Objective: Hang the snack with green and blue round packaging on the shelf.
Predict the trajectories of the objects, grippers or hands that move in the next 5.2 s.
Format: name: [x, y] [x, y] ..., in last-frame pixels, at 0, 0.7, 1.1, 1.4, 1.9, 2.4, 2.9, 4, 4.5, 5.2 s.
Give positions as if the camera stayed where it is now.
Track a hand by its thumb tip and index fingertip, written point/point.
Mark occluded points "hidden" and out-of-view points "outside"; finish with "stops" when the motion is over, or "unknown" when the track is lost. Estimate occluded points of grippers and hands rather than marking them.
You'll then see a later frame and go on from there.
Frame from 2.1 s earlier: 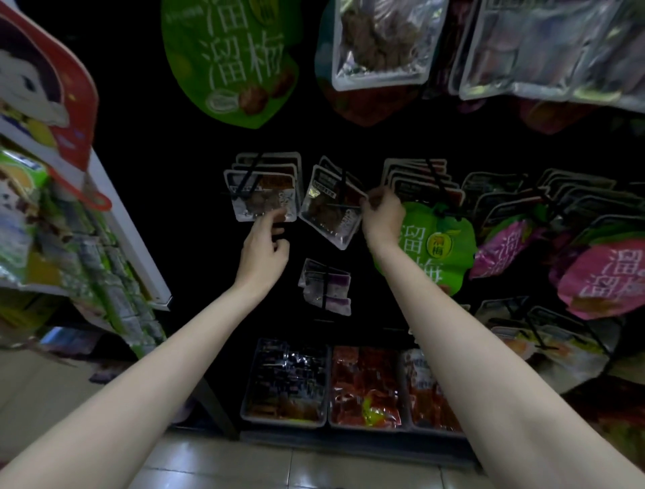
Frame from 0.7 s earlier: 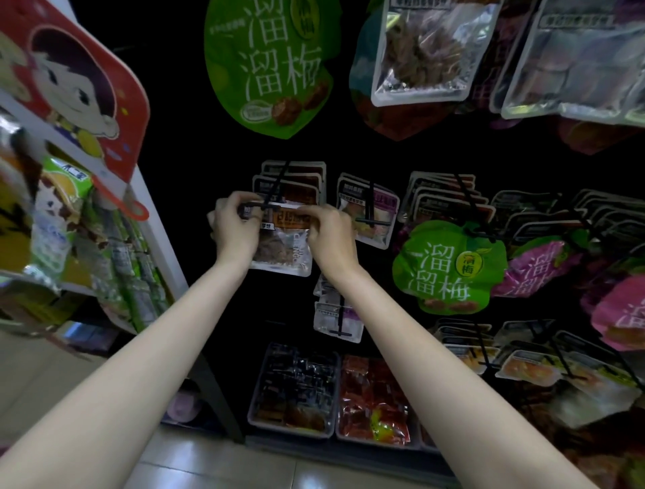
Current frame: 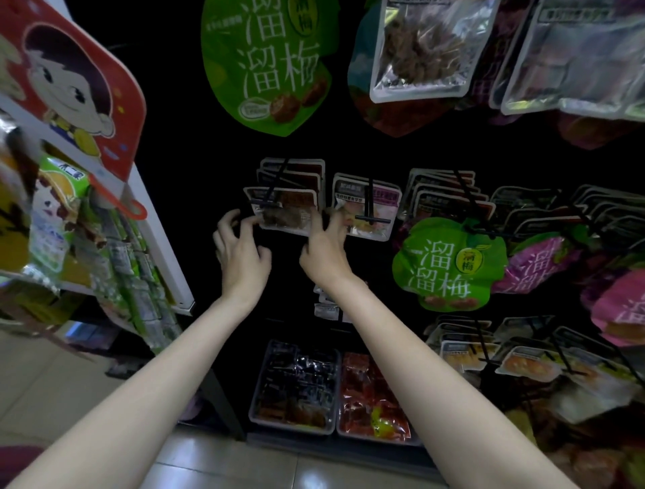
gummy candy packet with purple label: [366, 210] [355, 209] [360, 239] [362, 235] [363, 248] [359, 234] [365, 221] stops
clear snack packet with brown label: [428, 44] [428, 44] [428, 44] [428, 44] [428, 44] [428, 44] [428, 44] [428, 27] [449, 16] [284, 233]
left hand: [256, 248]/[254, 221] [295, 249]/[304, 229] [335, 238]/[334, 206] [343, 234]/[338, 195] [347, 242]/[336, 199] [340, 239]/[332, 203] [353, 270]/[365, 246] [424, 88]/[366, 5] [405, 57]/[415, 27] [252, 235]/[247, 204]
right hand: [310, 250]/[310, 207] [384, 209]/[382, 200] [385, 241]/[381, 236] [388, 243]/[384, 235] [400, 222]/[390, 218] [387, 229]/[379, 200] [488, 275]/[499, 249] outside [501, 38]/outside [296, 246]/[298, 198]

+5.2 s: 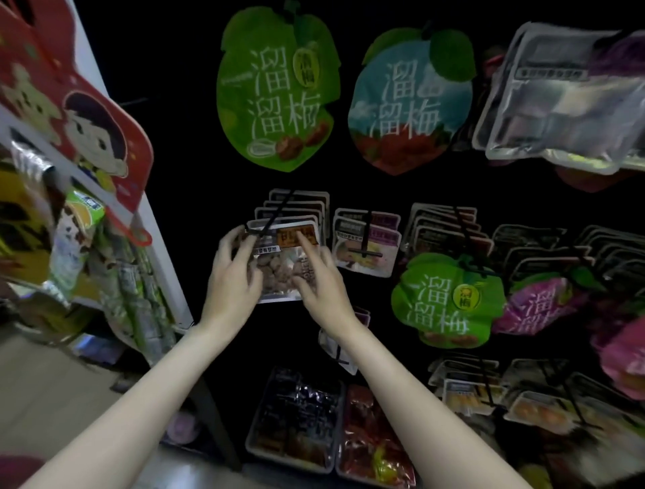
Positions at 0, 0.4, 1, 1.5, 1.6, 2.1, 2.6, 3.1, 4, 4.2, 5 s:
clear snack packet with brown label: [283, 261] [283, 265] [286, 257] [281, 252] [279, 248] stops
marshmallow packet with purple label: [567, 99] [567, 99] [567, 99] [567, 99] [567, 99] [567, 99] [566, 104] [556, 159] [338, 413] [337, 388] [341, 342]
left hand: [252, 262]/[250, 232] [266, 275]/[271, 233] [266, 275]/[271, 232] [261, 289]/[270, 253] [260, 292]/[273, 261] [425, 201]/[437, 152] [599, 121]/[574, 48] [541, 172]/[560, 83] [317, 399]/[326, 375] [316, 384]/[324, 363] [314, 348]/[319, 326]
right hand: [293, 274]/[297, 228] [291, 279]/[286, 235] [291, 271]/[288, 228] [298, 286]/[303, 243] [310, 285]/[309, 257] [570, 170]/[622, 123] [628, 97]/outside [634, 173]/outside [362, 408]/[350, 381] [362, 385]/[352, 358] [375, 366]/[379, 328]

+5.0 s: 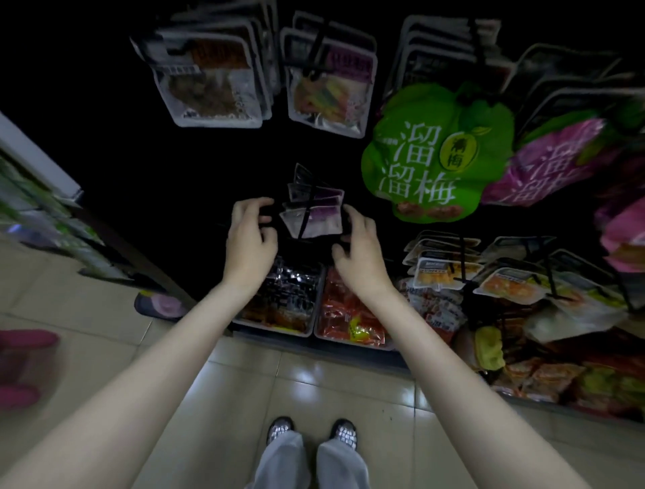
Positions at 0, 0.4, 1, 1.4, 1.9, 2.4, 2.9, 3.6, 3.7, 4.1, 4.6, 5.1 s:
clear snack packet with brown label: outside outside outside hidden [246, 142] [199, 95] [190, 103] [195, 97] [193, 96] [191, 89] stops
green plum pouch: [436, 152] [436, 152] [436, 152] [436, 152] [436, 152] [436, 152] [436, 152] [436, 152] [436, 152] [436, 152] [431, 159] [455, 231]
left hand: [262, 224]/[270, 199] [339, 80]/[350, 46] outside outside [183, 88]/[196, 63] [175, 110]/[177, 57] [173, 120]/[164, 52] [184, 123]/[156, 41] [186, 126]/[156, 44] [200, 162]/[208, 114] [348, 196]/[374, 159] [426, 195]/[429, 108]
right hand: [337, 244]/[345, 201] [544, 83]/[557, 30] outside unknown

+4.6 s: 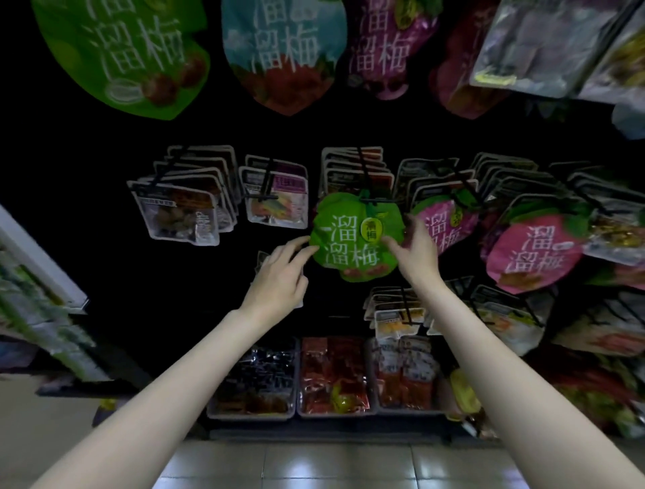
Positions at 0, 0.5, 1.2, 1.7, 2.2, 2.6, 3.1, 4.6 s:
green plum pouch: [358, 236] [374, 284] [206, 96] [132, 8] [136, 27] [130, 19] stops
blue and green round plum pouch: hidden [345, 230] [345, 230] [345, 230] [345, 230] [345, 230] [345, 230] [316, 109]
left hand: [302, 271]/[316, 243] [350, 263]/[339, 212] [140, 40]/outside outside outside [129, 31]/outside [292, 181]/[304, 153] [265, 48]/outside
right hand: [382, 234]/[404, 219] [388, 253]/[405, 253] [234, 12]/outside outside outside [185, 35]/outside [407, 180]/[392, 167] [364, 10]/outside

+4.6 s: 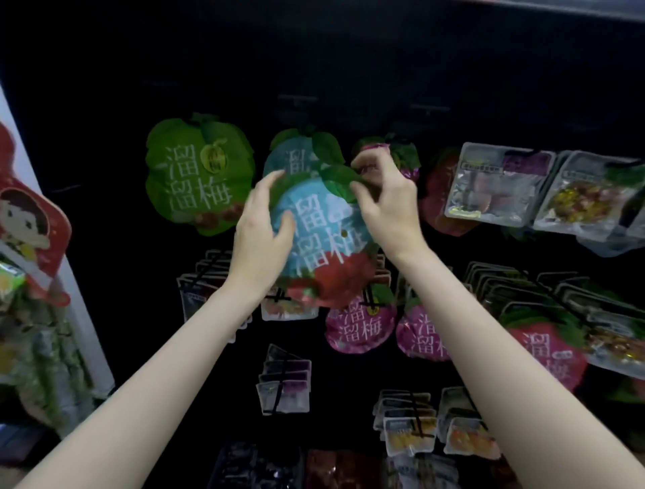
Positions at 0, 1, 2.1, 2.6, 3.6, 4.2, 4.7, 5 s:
blue and green round plum pouch: [322, 238] [308, 181] stops
magenta plum pouch: [360, 323] [360, 323] [420, 327] [405, 237] [396, 177] [400, 189] stops
magenta plum pouch: [421, 331] [421, 331] [421, 331] [421, 331] [421, 331] [421, 331] [490, 374] [511, 280]
left hand: [289, 203]/[286, 167] [311, 261]/[313, 235] [356, 271]/[354, 256] [379, 201]/[395, 172] [365, 230]/[374, 192] [396, 296]/[400, 277] [422, 300]/[429, 281] [453, 240]/[467, 230]
right hand: [356, 181]/[353, 167] [408, 278]/[392, 268] [432, 279]/[424, 269] [432, 197]/[417, 186] [418, 210]/[416, 171] [480, 317]/[473, 302] [500, 341]/[504, 339] [523, 232]/[517, 211]

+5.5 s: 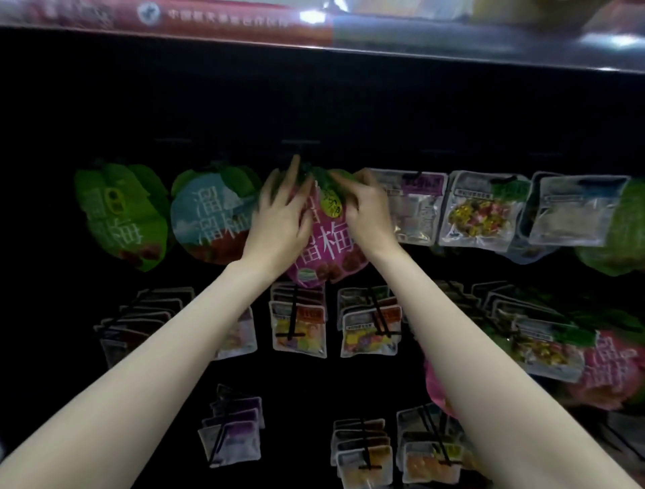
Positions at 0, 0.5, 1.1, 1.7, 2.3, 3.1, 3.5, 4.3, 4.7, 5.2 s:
magenta plum pouch: [324, 229] [321, 245] [312, 230] [308, 218] stops
pink plum pouch: [437, 385] [437, 385] [437, 385] [437, 385] [473, 367] [475, 323] [402, 318] [495, 285] [504, 275] [489, 276]
marshmallow packet with purple label: [411, 207] [411, 207] [411, 207] [411, 207] [411, 207] [411, 207] [411, 207] [405, 205] [400, 199] [336, 211]
left hand: [312, 205]/[311, 173] [306, 222]/[310, 195] [300, 204]/[305, 172] [322, 280]/[332, 256] [452, 357]/[444, 322] [420, 278]/[431, 266] [347, 279]/[352, 267] [402, 201]/[391, 189] [393, 179]/[398, 177] [332, 183]/[340, 184]
right hand: [345, 191]/[327, 169] [344, 215]/[325, 196] [336, 195]/[318, 174] [393, 258]/[381, 236] [499, 363]/[500, 338] [496, 278]/[504, 251] [415, 306]/[412, 264] [493, 257]/[491, 231] [499, 249]/[499, 223] [489, 249]/[485, 221]

